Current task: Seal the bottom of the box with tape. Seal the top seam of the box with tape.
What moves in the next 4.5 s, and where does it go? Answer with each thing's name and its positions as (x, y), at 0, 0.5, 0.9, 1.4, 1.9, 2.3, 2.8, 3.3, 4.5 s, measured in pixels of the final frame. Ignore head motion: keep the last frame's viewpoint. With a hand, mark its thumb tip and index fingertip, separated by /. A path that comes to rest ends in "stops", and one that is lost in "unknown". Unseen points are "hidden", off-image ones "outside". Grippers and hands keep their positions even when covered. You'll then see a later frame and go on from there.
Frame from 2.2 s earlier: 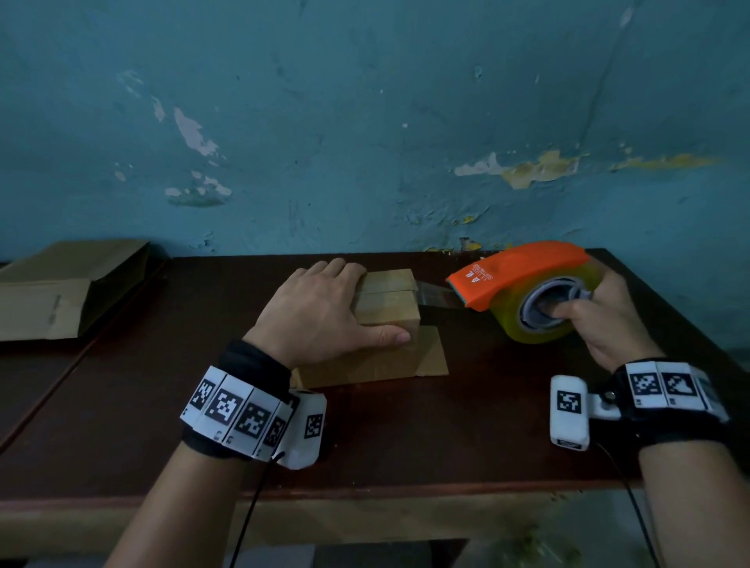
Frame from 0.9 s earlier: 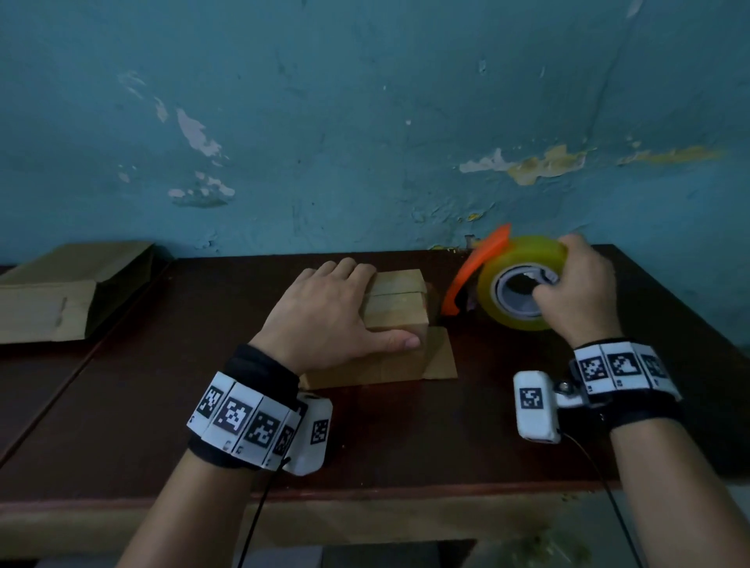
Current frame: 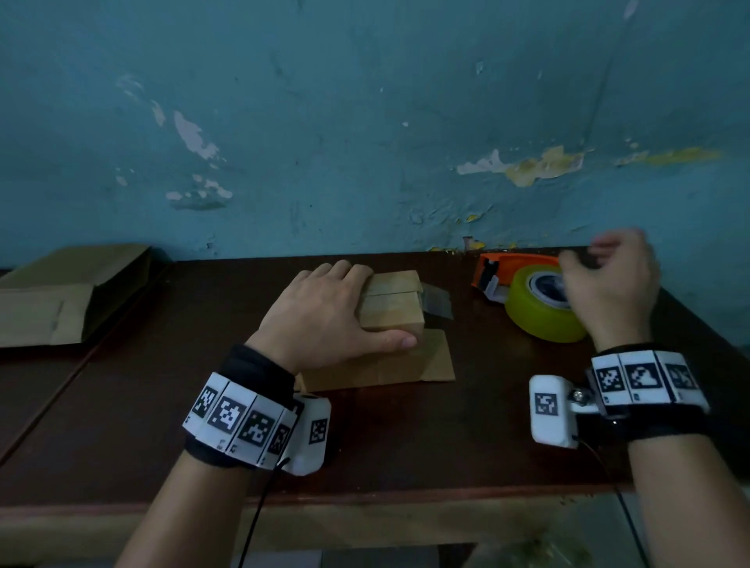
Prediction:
small brown cardboard box: (375, 330) (374, 330) (377, 331) (377, 331) (376, 331) (376, 331) (382, 305) (382, 308) (372, 306)
orange tape dispenser with yellowish roll: (537, 294) (537, 294) (537, 294) (537, 294) (537, 294) (537, 294) (537, 294) (537, 294) (551, 216)
left hand: (412, 338)/(375, 273) (413, 335)/(406, 259) (413, 335)/(408, 259) (413, 334)/(408, 257) (411, 334)/(406, 259) (411, 336)/(387, 248) (353, 306)/(381, 264) (379, 313)/(389, 279) (311, 214)/(326, 228)
right hand: (563, 255)/(592, 241) (429, 276)/(425, 300) (419, 301)/(425, 308) (418, 296)/(419, 323) (420, 273)/(409, 293) (415, 307)/(407, 302) (451, 307)/(423, 300) (576, 252)/(583, 245) (565, 234)/(598, 194)

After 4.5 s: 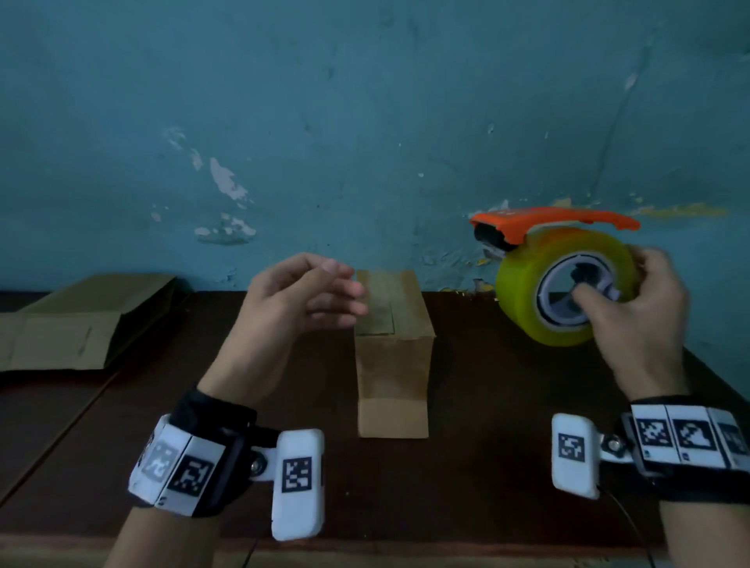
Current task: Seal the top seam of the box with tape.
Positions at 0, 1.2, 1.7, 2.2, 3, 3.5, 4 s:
orange tape dispenser with yellowish roll: (558, 273) (482, 272) (473, 274) (466, 280) (450, 288) (449, 291) (470, 295)
left hand: (333, 263)/(346, 275) (377, 295)/(388, 292) (381, 293)/(393, 291) (374, 300)/(379, 299) (355, 303)/(359, 303) (357, 306)/(360, 307) (348, 315)/(349, 313)
right hand: (572, 287)/(604, 251) (499, 294)/(526, 240) (491, 291)/(514, 247) (475, 298)/(496, 254) (464, 323)/(483, 260) (462, 320)/(481, 257) (485, 324)/(499, 267)

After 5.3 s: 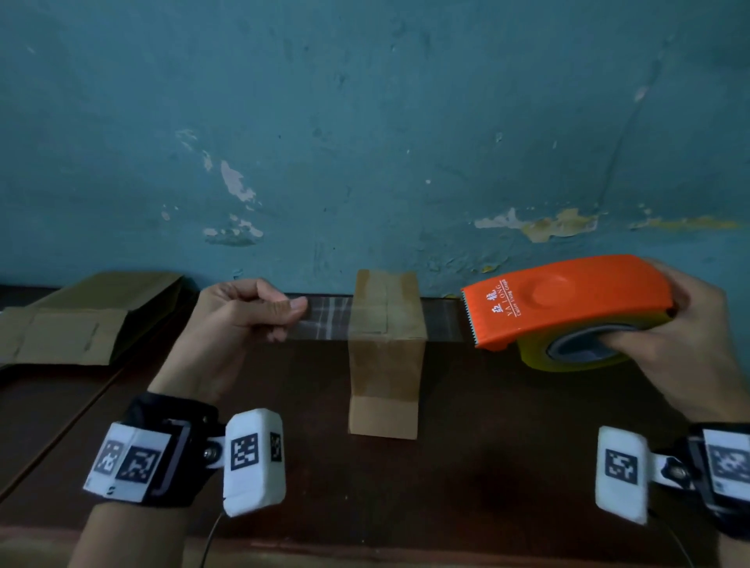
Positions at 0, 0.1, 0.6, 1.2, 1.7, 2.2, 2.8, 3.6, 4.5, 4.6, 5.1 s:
orange tape dispenser with yellowish roll: (572, 310) (576, 312) (584, 318) (582, 321) (553, 325) (539, 361) stops
strip of clear tape: (377, 320) (380, 319) (428, 326) (453, 349) (439, 360) (403, 360) (408, 343) (384, 331) stops
left hand: (308, 306)/(284, 309) (316, 306)/(288, 310) (398, 305)/(371, 306) (436, 341)/(409, 338) (433, 351)/(403, 338) (417, 346)/(392, 334) (427, 324)/(398, 319) (333, 316)/(320, 312) (327, 314)/(318, 326) stops
right hand: (569, 335)/(598, 268) (570, 336)/(593, 272) (602, 339)/(602, 277) (600, 333)/(619, 309) (532, 361)/(574, 329) (546, 386)/(544, 355) (423, 370)/(410, 329) (440, 330)/(443, 313) (445, 323)/(461, 316) stops

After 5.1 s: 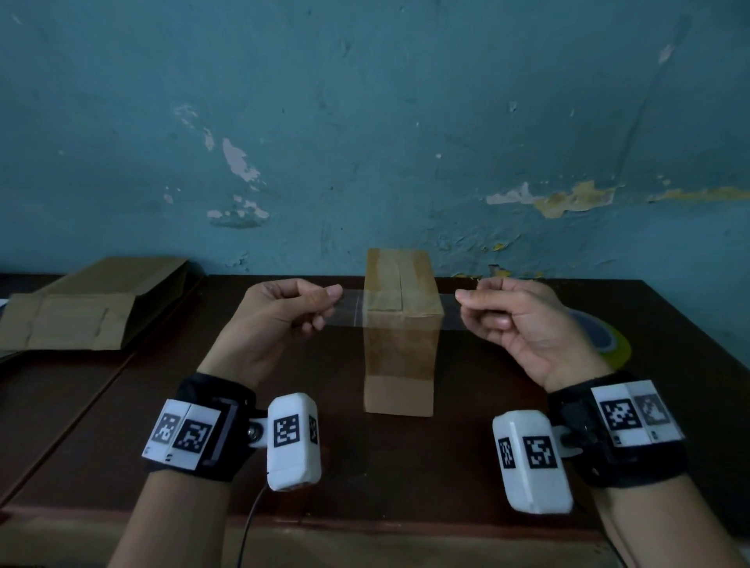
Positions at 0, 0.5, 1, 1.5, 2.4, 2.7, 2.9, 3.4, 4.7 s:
left hand: (336, 291)/(328, 305) (344, 312)/(340, 321) (358, 333)/(361, 338) (356, 336)/(361, 338) (357, 341)/(362, 343) (362, 332)/(365, 346) (368, 331)/(365, 343) (325, 316)/(330, 307) (377, 327)/(383, 291)
right hand: (460, 298)/(473, 292) (447, 315)/(463, 307) (435, 326)/(443, 325) (435, 329)/(438, 333) (432, 329)/(435, 334) (433, 327)/(432, 341) (432, 333)/(434, 343) (454, 322)/(459, 324) (416, 330)/(411, 292)

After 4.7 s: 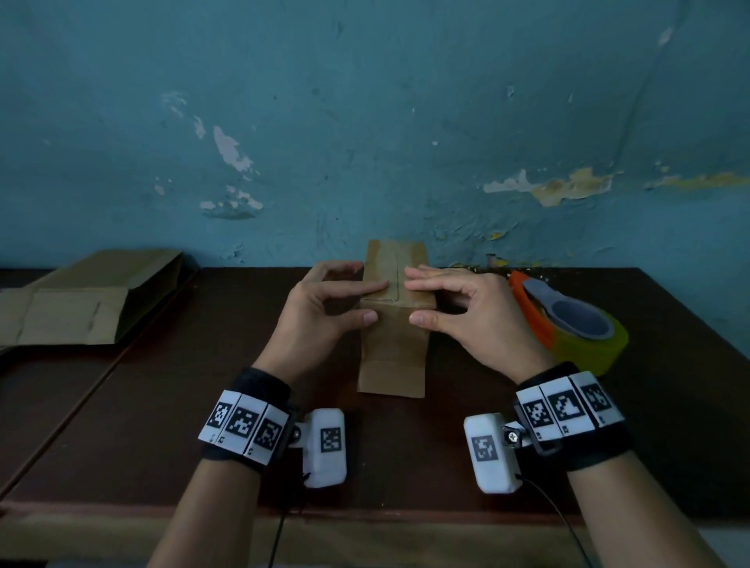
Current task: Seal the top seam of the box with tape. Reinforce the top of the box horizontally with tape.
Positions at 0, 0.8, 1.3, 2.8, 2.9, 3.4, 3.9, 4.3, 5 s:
small brown cardboard box: (395, 314) (393, 314) (394, 314) (393, 313) (393, 313) (394, 313) (389, 314) (391, 320) (381, 322)
strip of clear tape: (395, 303) (394, 304) (396, 304) (397, 303) (396, 303) (396, 302) (387, 301) (354, 302) hidden
left hand: (373, 318)/(379, 281) (374, 323)/(378, 284) (376, 340)/(381, 285) (379, 329)/(380, 280) (380, 330)/(381, 281) (377, 328)/(381, 279) (399, 308)/(382, 277) (384, 328)/(384, 282) (303, 280)/(299, 274)
right hand: (412, 319)/(407, 281) (417, 316)/(407, 283) (458, 329)/(410, 287) (421, 322)/(413, 287) (419, 321)/(414, 287) (418, 333)/(410, 288) (411, 314)/(406, 286) (444, 275)/(453, 234) (480, 274)/(473, 279)

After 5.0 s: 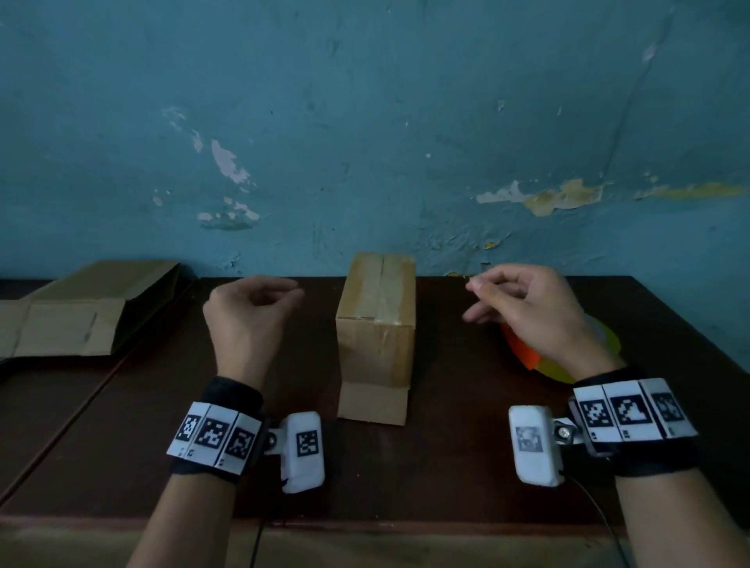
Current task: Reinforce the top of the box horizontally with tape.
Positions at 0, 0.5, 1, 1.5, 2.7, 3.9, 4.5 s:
orange tape dispenser with yellowish roll: (562, 345) (562, 345) (540, 333) (460, 285) hidden (492, 315) (522, 320)
left hand: (299, 290)/(295, 284) (305, 309)/(277, 288) (309, 315)/(288, 287) (319, 248)/(341, 288) (350, 286)/(343, 316) (259, 278)/(239, 311) (264, 273)/(239, 306)
right hand: (473, 284)/(466, 289) (516, 289)/(530, 292) (515, 340)/(545, 331) (521, 250)/(519, 288) (474, 276)/(480, 299) (540, 292)/(539, 300) (557, 290)/(554, 302)

